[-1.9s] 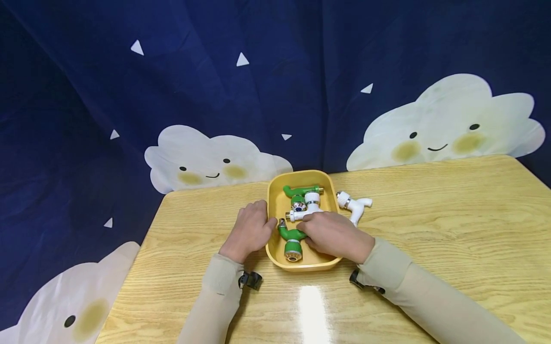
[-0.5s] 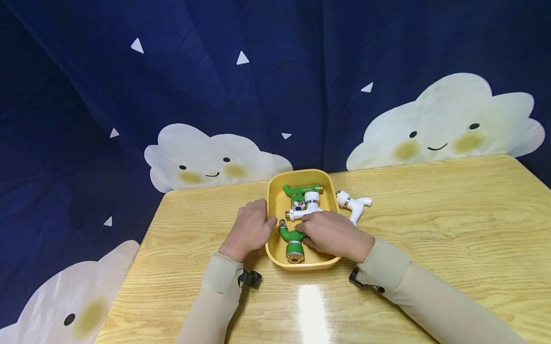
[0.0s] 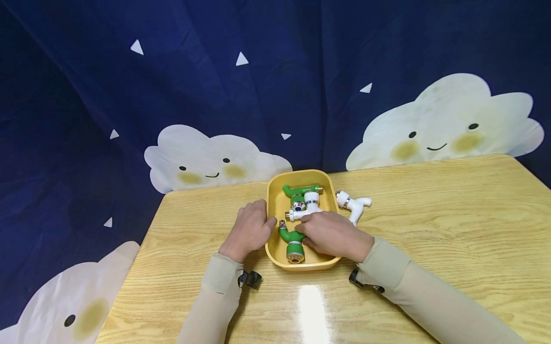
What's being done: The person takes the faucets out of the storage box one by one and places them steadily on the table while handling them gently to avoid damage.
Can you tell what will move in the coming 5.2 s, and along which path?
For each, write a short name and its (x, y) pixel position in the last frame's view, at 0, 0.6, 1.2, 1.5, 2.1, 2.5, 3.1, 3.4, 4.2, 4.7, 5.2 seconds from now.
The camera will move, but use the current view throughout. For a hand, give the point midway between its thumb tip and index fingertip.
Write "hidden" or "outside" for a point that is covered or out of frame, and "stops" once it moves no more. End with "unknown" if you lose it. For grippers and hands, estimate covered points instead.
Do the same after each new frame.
green faucet with chrome cap: (294, 241) (294, 240) (293, 240) (293, 240) (293, 238) (292, 237) (292, 234) (293, 225) (297, 222) stops
right hand: (305, 239) (304, 239) (304, 238) (304, 238) (302, 235) (301, 234) (300, 229) (303, 223) (307, 220) stops

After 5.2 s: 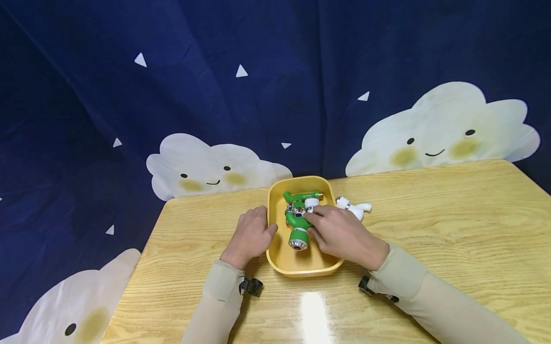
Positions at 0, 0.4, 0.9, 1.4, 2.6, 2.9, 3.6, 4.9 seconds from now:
green faucet with chrome cap: (300, 227) (301, 225) (303, 223) (304, 221) (308, 217) (310, 215) (313, 213) (315, 210)
right hand: (309, 224) (311, 220) (312, 219) (313, 217) (318, 211) (320, 210) (324, 207) (326, 207)

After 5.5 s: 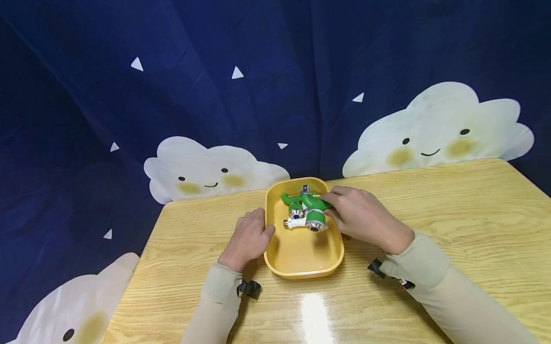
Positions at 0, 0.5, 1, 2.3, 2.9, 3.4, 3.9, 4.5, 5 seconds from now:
green faucet with chrome cap: (315, 209) (317, 209) (320, 209) (326, 204) (329, 203) (331, 203) (334, 202) (335, 201) (338, 199)
right hand: (325, 206) (327, 206) (330, 206) (337, 203) (338, 202) (341, 201) (343, 200) (345, 199) (348, 197)

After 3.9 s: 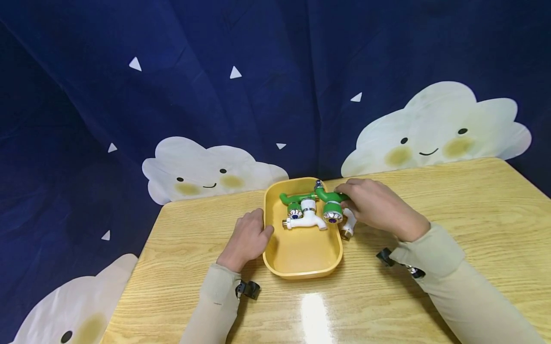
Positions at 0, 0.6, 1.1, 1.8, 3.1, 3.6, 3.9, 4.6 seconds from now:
green faucet with chrome cap: (332, 202) (334, 200) (337, 199) (340, 197) (345, 197) (347, 197) stops
right hand: (342, 200) (344, 199) (347, 197) (350, 194) (355, 194) stops

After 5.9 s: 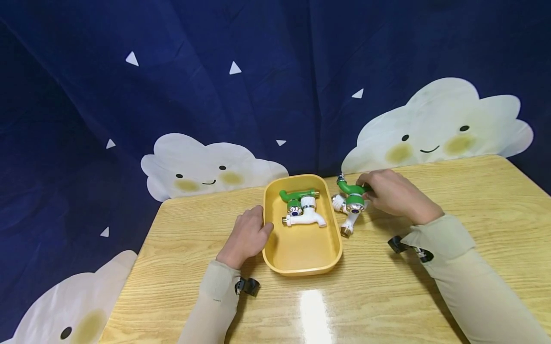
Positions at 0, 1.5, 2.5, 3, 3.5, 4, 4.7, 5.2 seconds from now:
green faucet with chrome cap: (355, 195) (360, 194) (363, 195) (365, 195) (367, 195) (369, 196) stops
right hand: (363, 192) (368, 192) (372, 193) (374, 194) (375, 194) stops

